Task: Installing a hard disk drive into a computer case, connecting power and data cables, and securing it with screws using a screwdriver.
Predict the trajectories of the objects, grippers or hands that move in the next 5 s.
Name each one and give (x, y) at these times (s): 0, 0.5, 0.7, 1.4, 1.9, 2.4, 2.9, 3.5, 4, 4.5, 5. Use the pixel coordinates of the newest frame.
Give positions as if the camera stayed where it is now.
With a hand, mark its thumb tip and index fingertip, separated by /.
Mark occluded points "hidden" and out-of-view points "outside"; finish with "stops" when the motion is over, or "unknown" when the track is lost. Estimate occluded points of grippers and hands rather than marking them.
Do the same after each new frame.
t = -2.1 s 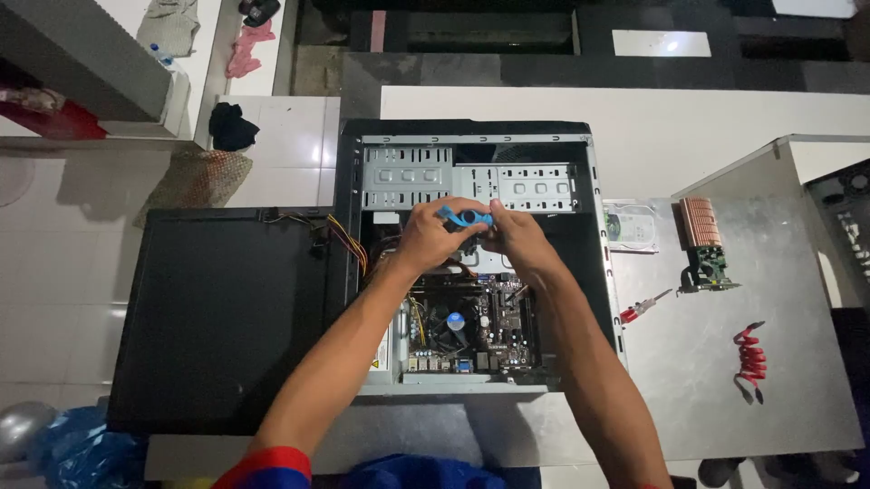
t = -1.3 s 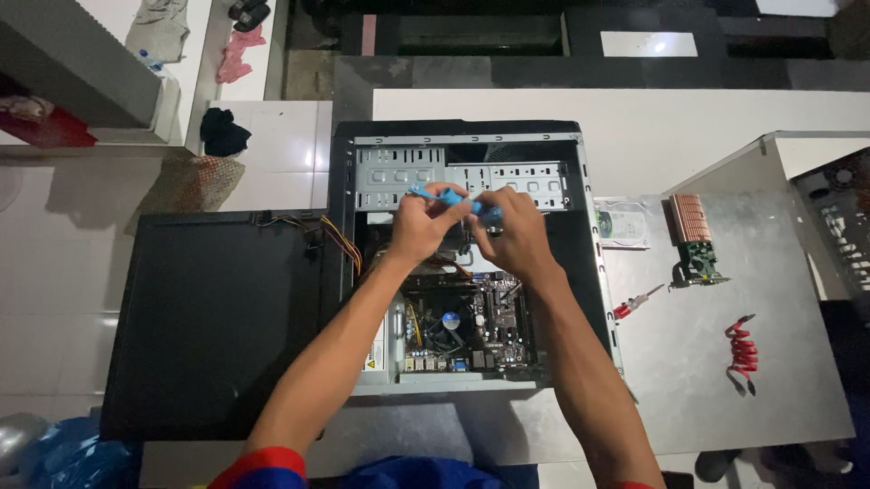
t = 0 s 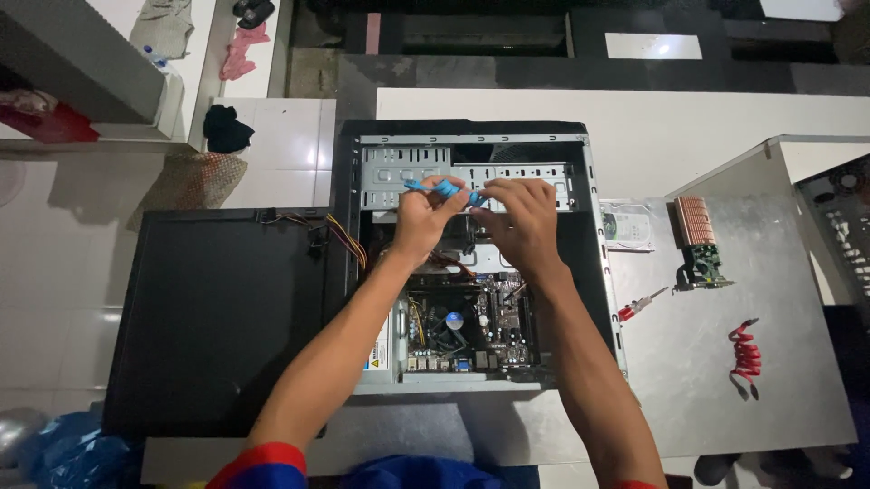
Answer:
blue coiled SATA cable: (453, 192) (459, 201) (467, 211) (463, 213) (451, 200) (454, 202) (464, 216) (458, 205) (448, 202) (462, 214) (460, 186)
left hand: (467, 193)/(462, 184) (479, 204)/(473, 191) (485, 211)/(482, 197) (480, 215)/(472, 206) (469, 195)/(456, 192) (476, 200)/(461, 197) (488, 208)/(477, 210) (476, 201)/(464, 200) (474, 202)/(461, 198) (485, 213)/(471, 210) (461, 182)/(462, 174)
right hand: (473, 205)/(478, 191) (492, 200)/(481, 215) (493, 202)/(476, 226) (484, 204)/(488, 247) (488, 221)/(479, 192) (487, 212)/(486, 198) (491, 199)/(495, 217) (471, 223)/(500, 174) (487, 205)/(483, 193) (487, 214)/(491, 219) (476, 213)/(483, 199)

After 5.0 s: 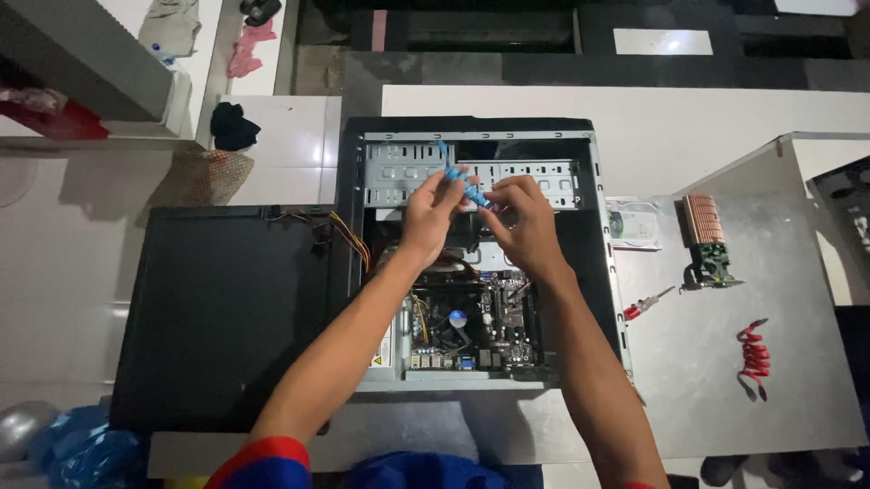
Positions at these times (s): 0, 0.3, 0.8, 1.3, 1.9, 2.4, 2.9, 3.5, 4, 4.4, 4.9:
blue coiled SATA cable: (464, 183) (469, 188) (510, 210) (486, 216) (473, 228) (479, 215) (468, 228) (487, 236) (474, 220) (462, 201) (474, 213)
left hand: (465, 179)/(465, 171) (465, 187)/(476, 177) (487, 211)/(484, 202) (489, 225)/(488, 214) (493, 228)/(486, 217) (474, 211)/(475, 214) (477, 230)/(476, 220) (493, 243)/(489, 232) (490, 224)/(490, 213) (471, 200)/(471, 188) (477, 212)/(486, 198)
right hand: (479, 211)/(487, 197) (486, 201)/(491, 194) (485, 217)/(483, 191) (482, 207)/(490, 226) (491, 198)/(506, 230) (482, 221)/(478, 202) (482, 239)/(483, 228) (503, 237)/(502, 254) (487, 220)/(490, 239) (493, 226)/(482, 193) (488, 218)/(494, 194)

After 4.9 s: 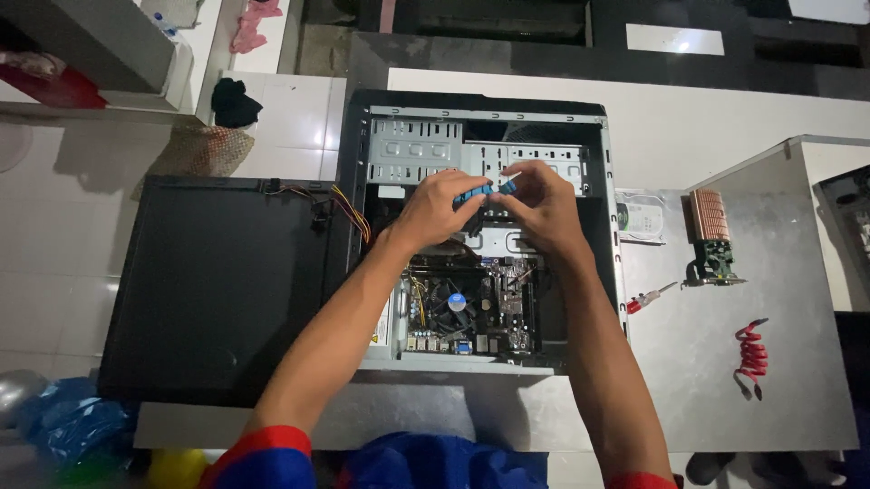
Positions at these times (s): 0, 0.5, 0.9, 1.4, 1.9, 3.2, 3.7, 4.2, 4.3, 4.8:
blue coiled SATA cable: (480, 192) (484, 203) (497, 200) (498, 196) (521, 199) (491, 266) (489, 271) (516, 256) (513, 265) (505, 273)
left hand: (483, 191)/(493, 178) (491, 208)/(502, 191) (496, 208)/(505, 193) (491, 194)/(500, 174) (472, 216)/(484, 192) (483, 221)/(493, 187) (480, 221)/(492, 188) (480, 219)/(490, 188) (483, 222)/(491, 188) (485, 224)/(494, 190)
right hand: (494, 198)/(502, 173) (495, 186)/(508, 197) (504, 180)/(516, 209) (517, 165)/(510, 175) (522, 166)/(522, 159) (488, 249)/(485, 238) (481, 248)/(483, 237) (500, 222)/(510, 212) (494, 232)/(506, 219) (496, 246)/(490, 238)

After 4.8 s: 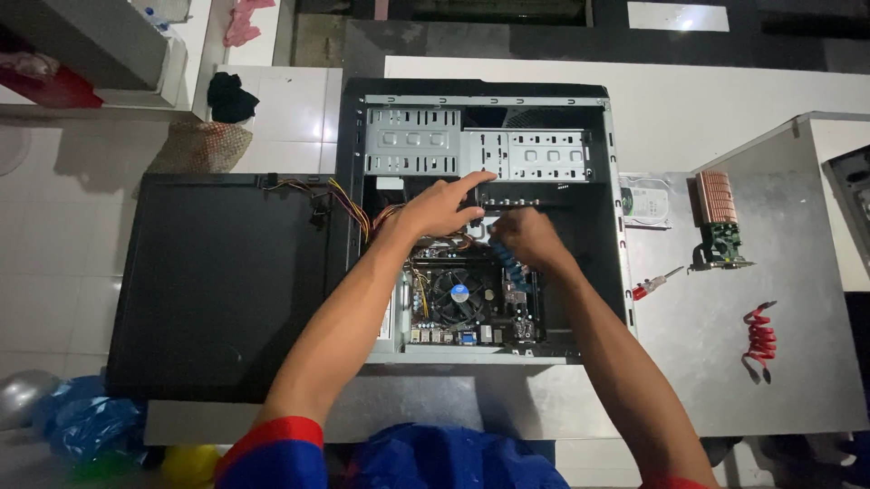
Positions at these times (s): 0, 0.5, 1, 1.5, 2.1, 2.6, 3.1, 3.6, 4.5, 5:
blue coiled SATA cable: (507, 262) (499, 265) (493, 258) (484, 255) (483, 257) (485, 249) (505, 243) stops
left hand: (485, 213)/(493, 178) (481, 212)/(496, 194) (482, 213)/(494, 196) (480, 215)/(493, 198) (481, 216)/(495, 198) (480, 213)/(500, 187) (488, 218)/(509, 190) (500, 246)/(504, 229) (497, 247)/(496, 240) (498, 250)/(497, 241)
right hand: (497, 235)/(491, 227) (485, 238)/(485, 227) (484, 230)/(483, 225) (477, 230)/(486, 223) (481, 233)/(493, 227) (484, 275)/(494, 264) (535, 248)/(535, 236) (528, 253)/(526, 245) (532, 254)/(534, 244) (529, 252)/(527, 244)

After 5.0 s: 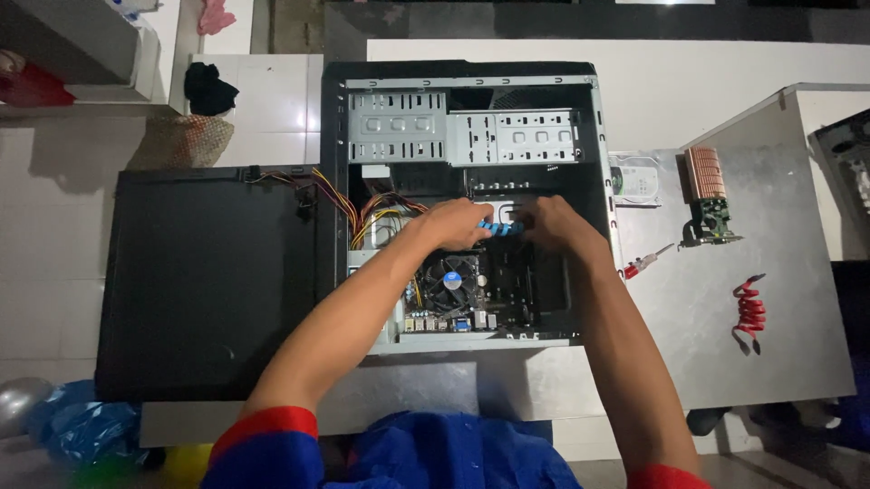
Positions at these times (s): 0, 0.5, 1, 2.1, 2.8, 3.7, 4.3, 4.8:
right hand: (521, 235)/(519, 227) (526, 246)/(529, 236) (534, 238)/(529, 232) (548, 235)/(550, 239) (533, 234)/(542, 234) (547, 233)/(547, 231) (543, 238)/(547, 239) (546, 231)/(544, 215)

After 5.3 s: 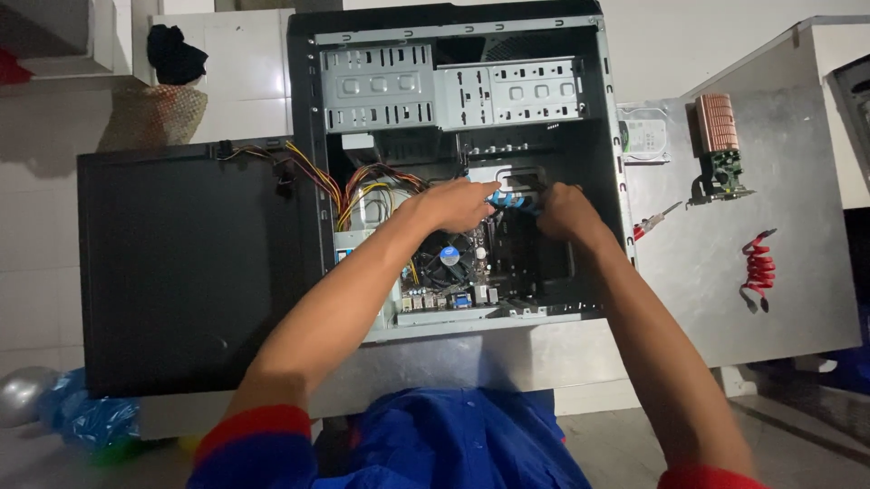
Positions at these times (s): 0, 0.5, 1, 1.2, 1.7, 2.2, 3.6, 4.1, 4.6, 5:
right hand: (548, 212)/(549, 216) (562, 181)/(561, 178) (545, 171)/(539, 181) (533, 191)/(532, 200) (538, 185)/(541, 192) (541, 210)/(541, 207) (535, 205)/(535, 205) (537, 211)/(536, 209) (536, 212)/(534, 207) (540, 218)/(540, 211)

